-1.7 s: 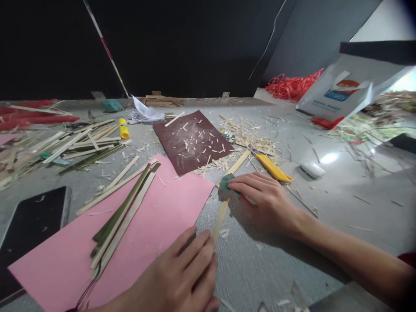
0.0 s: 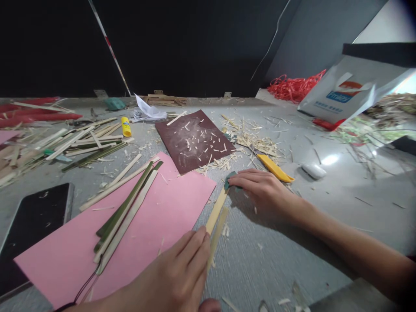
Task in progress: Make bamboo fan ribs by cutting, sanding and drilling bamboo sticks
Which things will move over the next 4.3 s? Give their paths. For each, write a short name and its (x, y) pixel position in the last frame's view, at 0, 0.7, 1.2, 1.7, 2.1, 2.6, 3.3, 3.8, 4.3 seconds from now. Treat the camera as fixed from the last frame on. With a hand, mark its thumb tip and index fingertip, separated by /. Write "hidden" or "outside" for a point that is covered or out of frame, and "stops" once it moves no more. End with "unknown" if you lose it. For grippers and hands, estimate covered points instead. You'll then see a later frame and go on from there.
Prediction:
small green sandpaper piece: (229, 181) (223, 203) (231, 185) (224, 183) (228, 178) (218, 210) (221, 212) (221, 206) (215, 227)
wide yellowish bamboo strip: (215, 214) (215, 213) (214, 212) (211, 214) (212, 212) (210, 223) (210, 242) (211, 240) (211, 239)
left hand: (224, 302)/(214, 254) (222, 302)/(212, 255) (222, 305)/(213, 253) (221, 292)/(211, 253) (217, 283)/(211, 254) (212, 276)/(211, 268) (212, 299)/(196, 287) (196, 283)/(206, 262) (196, 283)/(205, 259)
right hand: (242, 190)/(225, 191) (243, 199)/(225, 203) (247, 190)/(227, 192) (241, 193)/(223, 192) (242, 188)/(226, 190) (233, 224)/(219, 222) (235, 221)/(223, 221) (235, 213)/(221, 216) (233, 238)/(219, 237)

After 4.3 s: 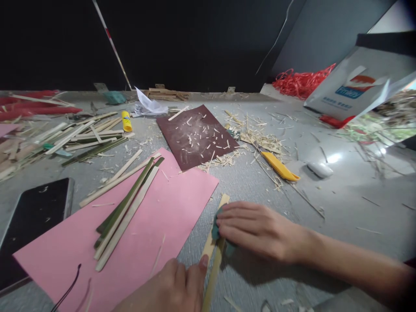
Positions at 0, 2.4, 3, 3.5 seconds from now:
small green sandpaper piece: (218, 225) (222, 207) (221, 209) (229, 182)
wide yellowish bamboo strip: (213, 237) hidden (212, 239) (215, 228)
right hand: (237, 237)/(222, 236) (233, 218)/(225, 219) (229, 225)/(224, 227) (243, 189)/(228, 194)

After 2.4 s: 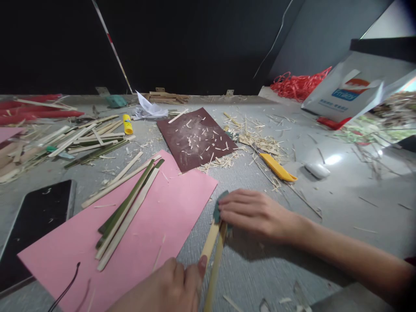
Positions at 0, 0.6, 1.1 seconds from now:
small green sandpaper piece: (220, 207) (220, 210) (227, 183)
wide yellowish bamboo strip: hidden (212, 239) (214, 228)
right hand: (231, 218)/(224, 219) (228, 225)/(222, 227) (241, 190)/(227, 195)

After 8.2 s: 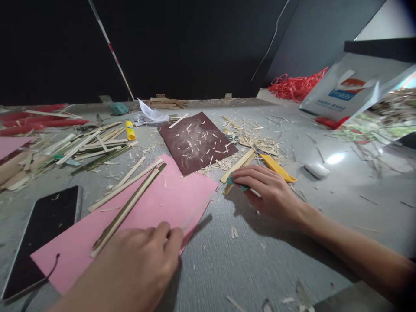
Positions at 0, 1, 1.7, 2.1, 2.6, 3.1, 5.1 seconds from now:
small green sandpaper piece: (233, 180) (223, 213) (228, 203) (230, 210) (230, 212) (233, 204) (226, 211)
flat whitish bamboo strip: (192, 225) (210, 232) (207, 234) (214, 231) (217, 234) (219, 230) hidden
left hand: (160, 254)/(169, 256) (206, 287)/(209, 243) (189, 251)/(194, 260) (186, 261)/(209, 244) (206, 275)/(211, 247) (208, 295)/(211, 255) unknown
right hand: (244, 186)/(233, 184) (235, 224)/(226, 225) (242, 212)/(229, 212) (239, 217)/(229, 218) (238, 222)/(237, 228) (239, 213)/(240, 220) (233, 229)/(225, 229)

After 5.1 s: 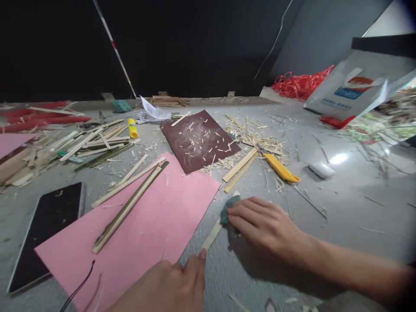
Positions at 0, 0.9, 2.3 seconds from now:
small green sandpaper piece: (228, 210) (225, 207) (228, 199)
flat whitish bamboo strip: hidden (215, 229) (209, 222)
right hand: (236, 228)/(228, 228) (235, 220)/(225, 222) (245, 210)/(231, 208)

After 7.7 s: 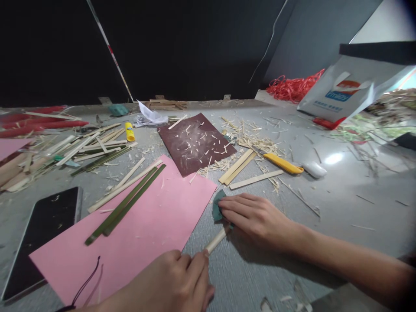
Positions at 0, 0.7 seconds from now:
left hand: (207, 282)/(200, 281) (208, 285)/(212, 253)
right hand: (230, 219)/(224, 220) (232, 239)/(218, 226)

